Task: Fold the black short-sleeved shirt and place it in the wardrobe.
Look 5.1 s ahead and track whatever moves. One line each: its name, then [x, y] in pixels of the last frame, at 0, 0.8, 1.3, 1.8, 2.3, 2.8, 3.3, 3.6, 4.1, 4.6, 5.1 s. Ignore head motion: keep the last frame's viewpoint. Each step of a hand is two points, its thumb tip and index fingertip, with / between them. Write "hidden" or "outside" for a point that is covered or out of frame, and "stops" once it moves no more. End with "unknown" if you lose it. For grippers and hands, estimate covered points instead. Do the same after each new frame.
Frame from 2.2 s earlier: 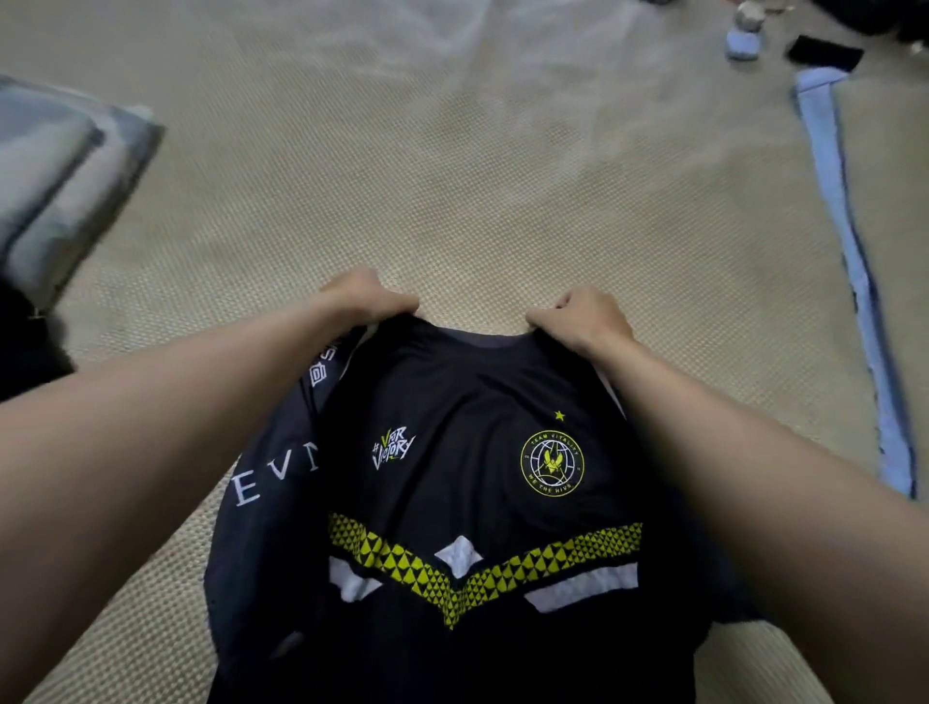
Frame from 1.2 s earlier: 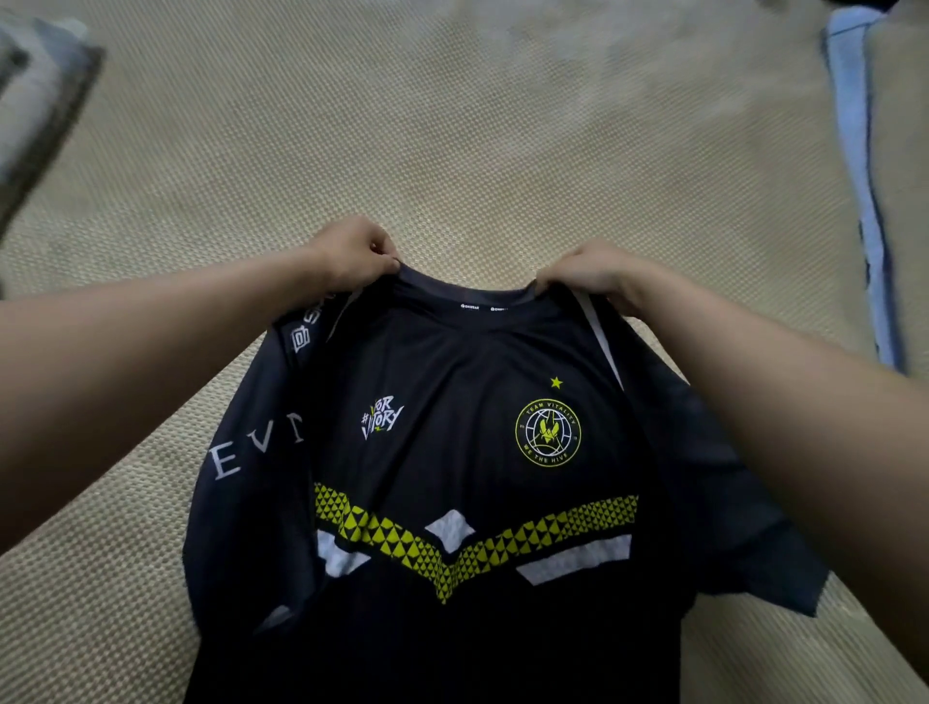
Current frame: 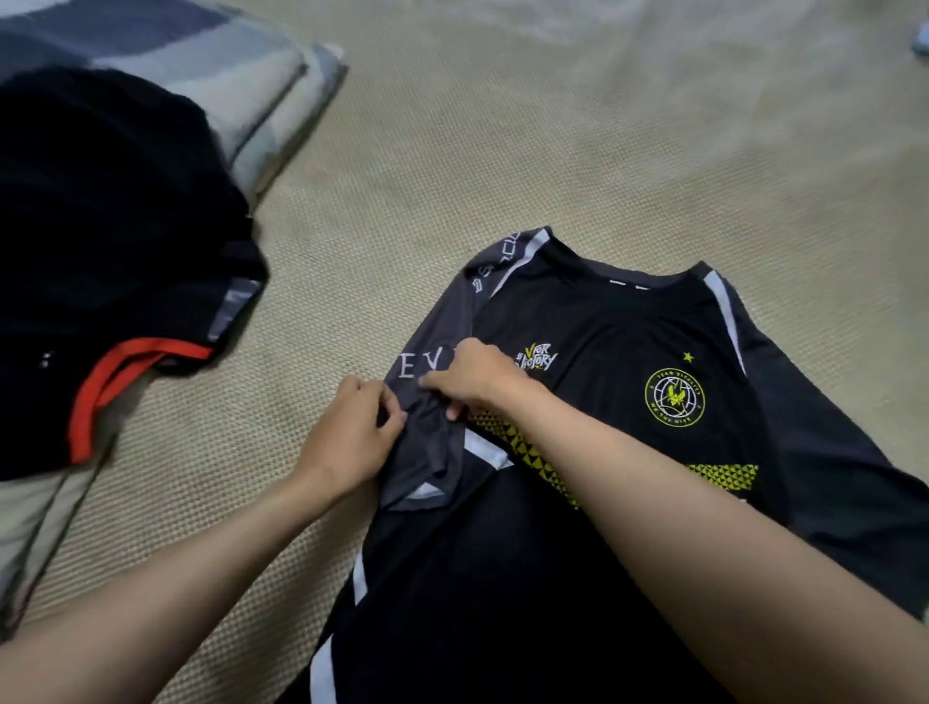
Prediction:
black jersey with yellow chevron: [581, 515] [548, 505] [535, 495] [547, 491] [532, 524] [560, 539] [552, 581] [547, 588] [546, 586] [526, 548] [660, 543]
left hand: [404, 413]/[397, 417] [309, 376]/[311, 364] [228, 307]/[241, 338] [285, 337]/[272, 327] [302, 524]/[265, 512] outside outside outside outside [321, 322]/[324, 321] [754, 499]/[783, 442]
right hand: [415, 376]/[450, 387] [411, 317]/[421, 283] [433, 223]/[448, 234] [496, 265]/[506, 260] [546, 447]/[569, 416] outside outside outside outside [492, 437]/[501, 424] [740, 432]/[696, 429]

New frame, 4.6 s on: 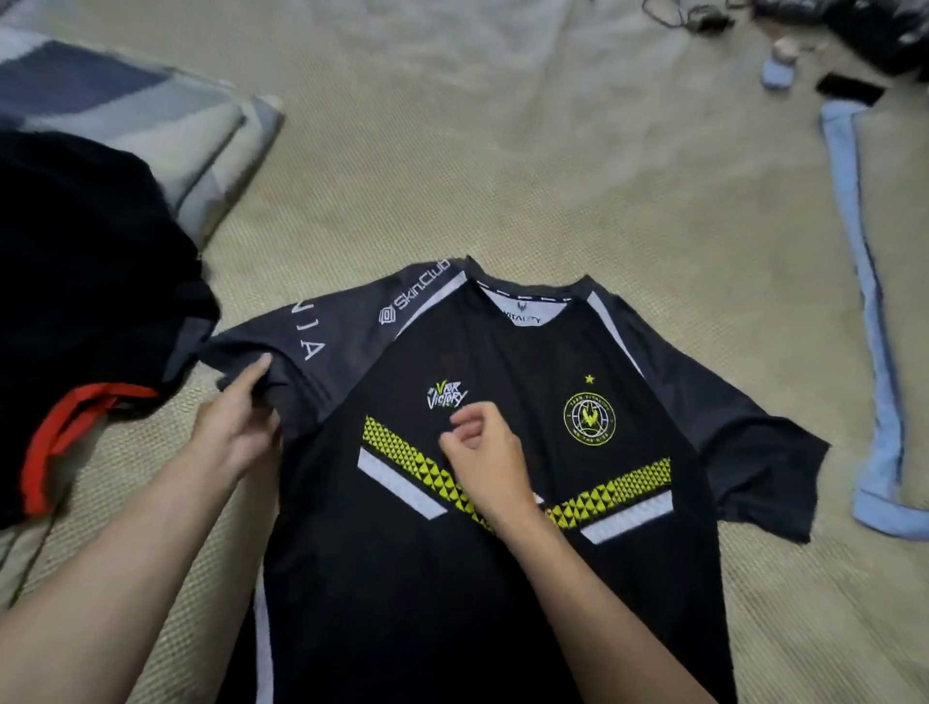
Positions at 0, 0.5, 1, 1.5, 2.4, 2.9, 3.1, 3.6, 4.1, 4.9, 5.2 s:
black jersey with yellow chevron: [486, 537] [593, 509] [599, 529] [599, 522] [587, 524] [620, 572] [614, 579] [650, 612] [660, 602] [654, 605] [656, 593]
left hand: [275, 352]/[278, 351] [660, 459]/[677, 410] [603, 375]/[614, 338] [598, 304]/[587, 306] [607, 422]/[626, 416] outside outside outside outside [723, 594]/[728, 587] [732, 595]/[740, 582]
right hand: [443, 438]/[451, 426] [639, 404]/[610, 408] [710, 499]/[707, 490] [766, 453]/[754, 460] [789, 500]/[834, 487] outside outside outside outside outside outside

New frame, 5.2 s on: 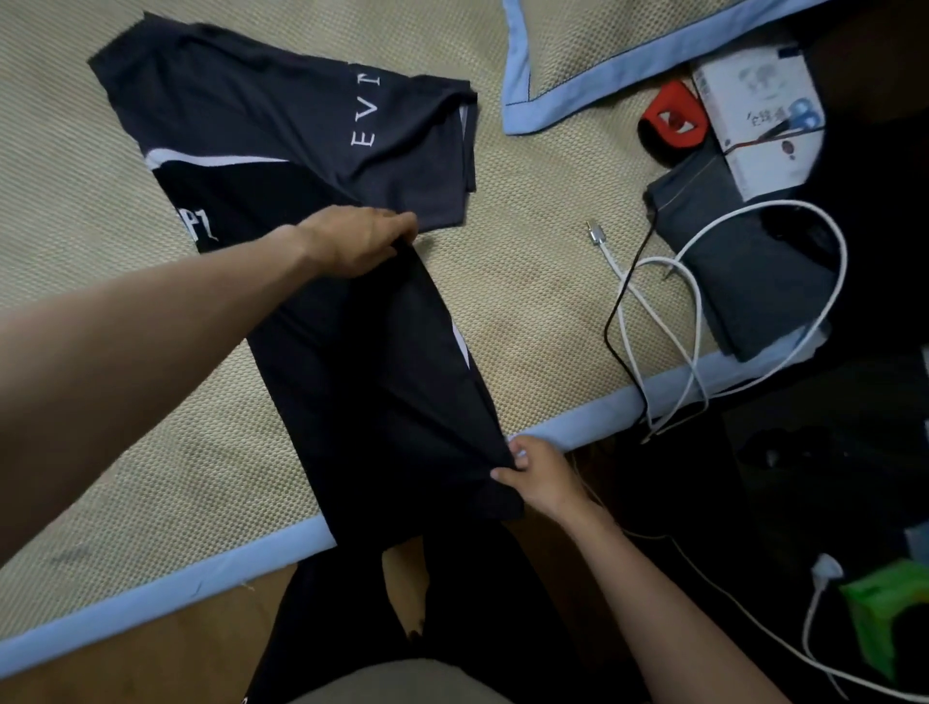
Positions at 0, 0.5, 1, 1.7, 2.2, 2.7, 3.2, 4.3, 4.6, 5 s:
black jersey with yellow chevron: [334, 283] [342, 294] [324, 259] [326, 258] [309, 262] [303, 237] [258, 280] [357, 352] [364, 354] [378, 368]
left hand: [393, 250]/[402, 237] [341, 229]/[360, 185] [334, 111]/[307, 63] [371, 137]/[345, 94] [153, 150]/[134, 132] [111, 25]/[105, 19] [224, 343]/[217, 322] [323, 458]/[327, 447] [360, 347]/[338, 303] [328, 384]/[306, 381]
right hand: [489, 472]/[503, 470] [475, 406]/[515, 411] [443, 177]/[464, 192] [422, 161]/[436, 152] [259, 205]/[243, 162] [258, 65]/[260, 46] [358, 209]/[346, 194] [466, 389]/[446, 376] [342, 335]/[327, 294] [417, 315]/[455, 296]

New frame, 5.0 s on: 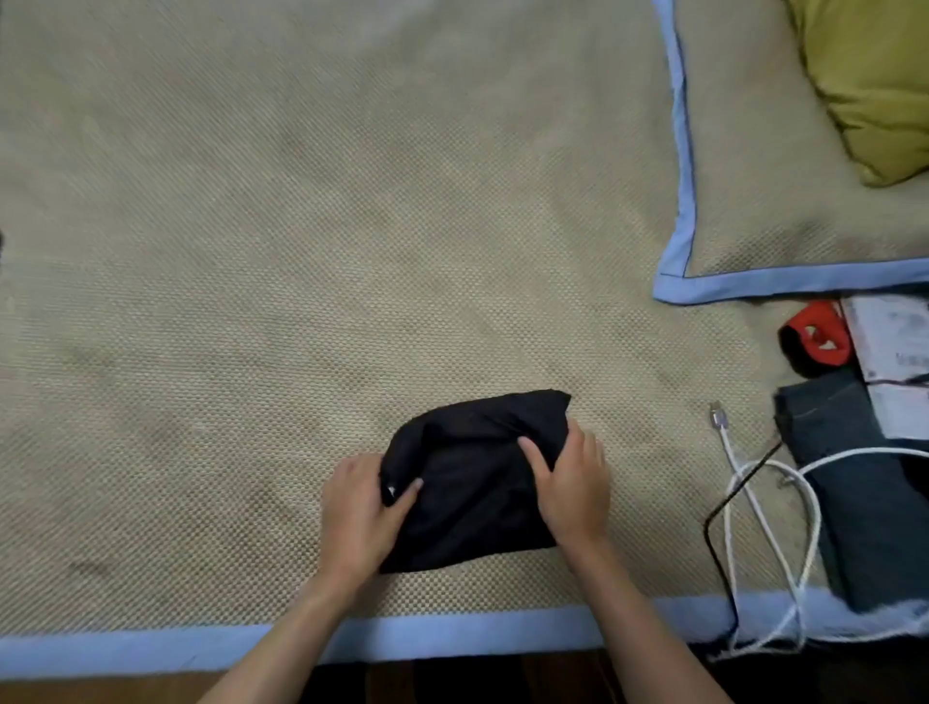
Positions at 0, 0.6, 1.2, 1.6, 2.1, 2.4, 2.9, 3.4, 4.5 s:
black jersey with yellow chevron: [476, 483] outside hidden hidden hidden hidden hidden hidden hidden
left hand: [420, 481]/[399, 470] outside unknown
right hand: [526, 440]/[563, 431] outside unknown

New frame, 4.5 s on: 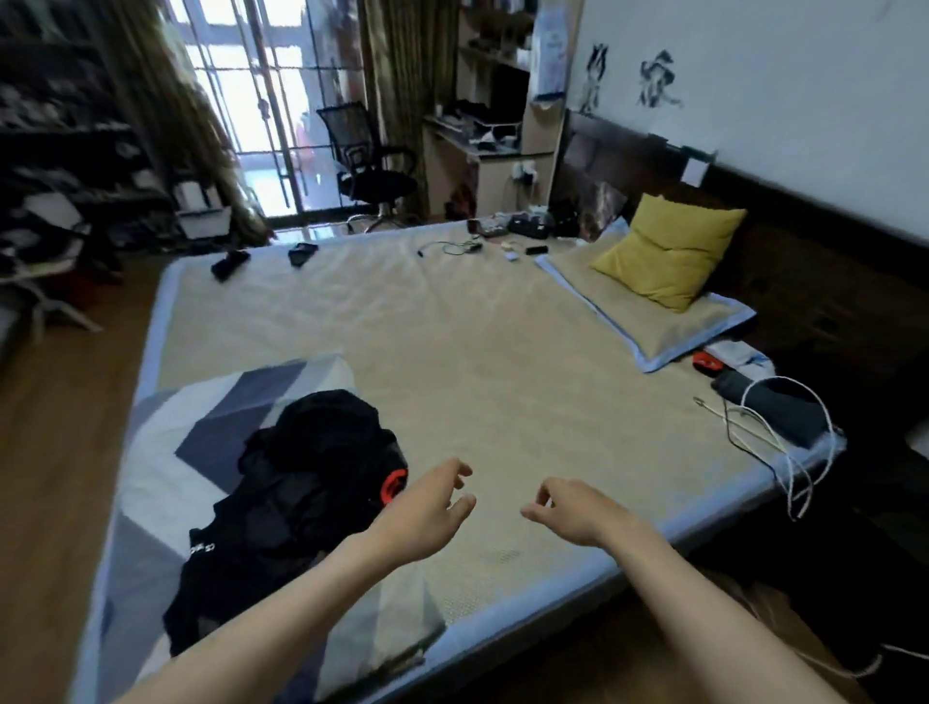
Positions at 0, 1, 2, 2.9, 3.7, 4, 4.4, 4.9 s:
black jersey with red collar and star: [331, 472] [348, 457] [497, 330] [659, 262] [591, 265] [568, 260] [566, 264] [574, 268]
left hand: [474, 493]/[469, 469] [398, 517]/[399, 525] [470, 212]/[458, 209] [707, 84]/[705, 40] [662, 36]/[658, 47] [605, 61]/[598, 65] [572, 131]/[581, 127] [606, 100]/[587, 135]
right hand: [520, 511]/[542, 515] [485, 468]/[491, 464] [533, 283]/[537, 283] [727, 33]/[707, 41] [670, 134]/[642, 150] [651, 148]/[637, 203] [653, 102]/[648, 111] [656, 124]/[662, 130]

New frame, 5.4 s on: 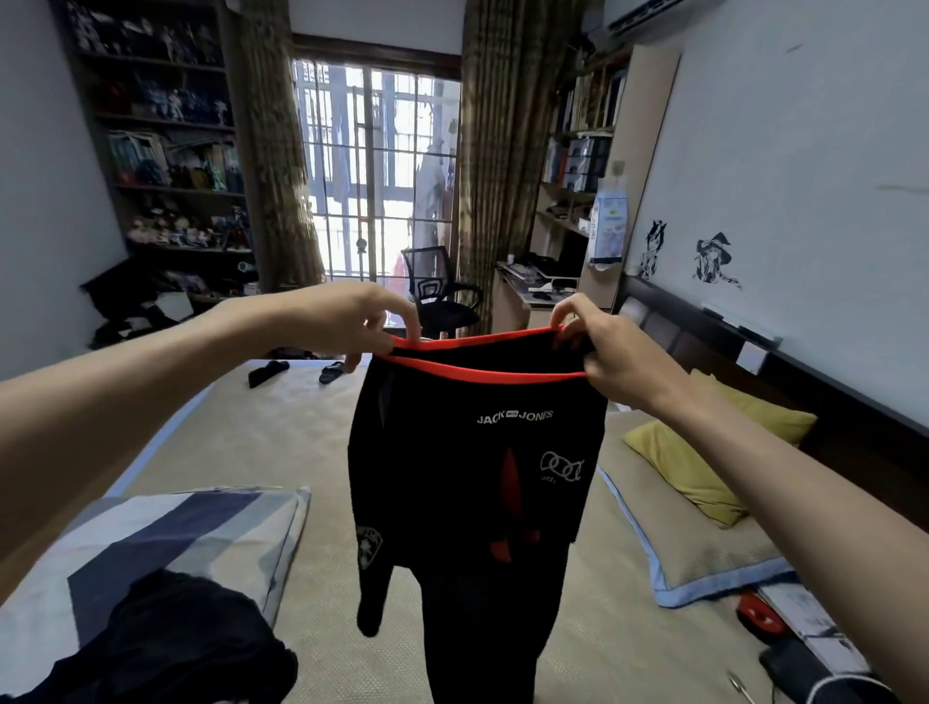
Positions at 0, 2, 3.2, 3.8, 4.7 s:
black jersey with red collar and star: [486, 523] outside [472, 659] [472, 662] [476, 676]
left hand: [387, 343]/[419, 339] [392, 676]/[426, 589] [419, 560]/[382, 569] [355, 595]/[355, 603] [317, 662]/[314, 671]
right hand: [592, 358]/[556, 328] [631, 598]/[627, 593] [480, 548]/[501, 556] [552, 609]/[561, 620] [546, 599]/[556, 579]

